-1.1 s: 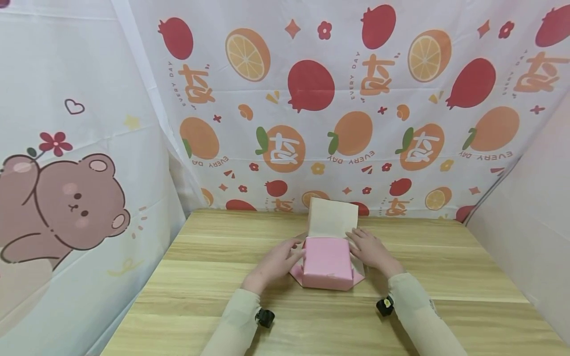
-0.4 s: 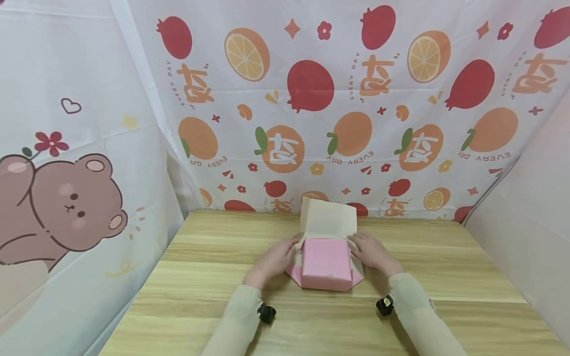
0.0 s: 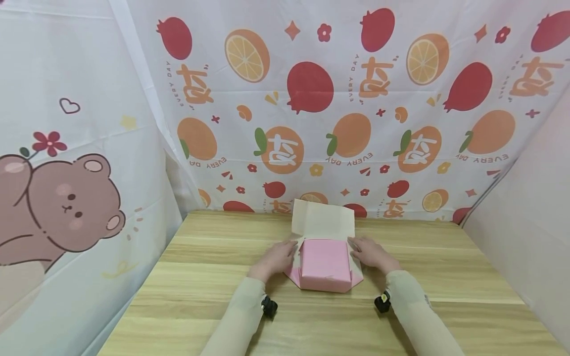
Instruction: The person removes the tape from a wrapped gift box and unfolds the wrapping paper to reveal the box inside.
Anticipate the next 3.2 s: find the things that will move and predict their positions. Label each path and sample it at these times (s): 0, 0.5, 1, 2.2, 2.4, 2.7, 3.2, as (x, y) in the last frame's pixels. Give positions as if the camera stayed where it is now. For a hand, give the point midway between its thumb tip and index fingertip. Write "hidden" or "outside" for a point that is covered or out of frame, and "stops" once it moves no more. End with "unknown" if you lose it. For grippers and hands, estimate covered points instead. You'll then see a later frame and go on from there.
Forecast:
pink wrapping paper: (324, 255) (324, 255) (325, 256) (328, 296) stops
left hand: (283, 246) (281, 252) (286, 241) (293, 286) (290, 309) (286, 344) (304, 350)
right hand: (335, 246) (333, 246) (332, 238) (346, 290) (346, 313) (338, 336) (311, 346)

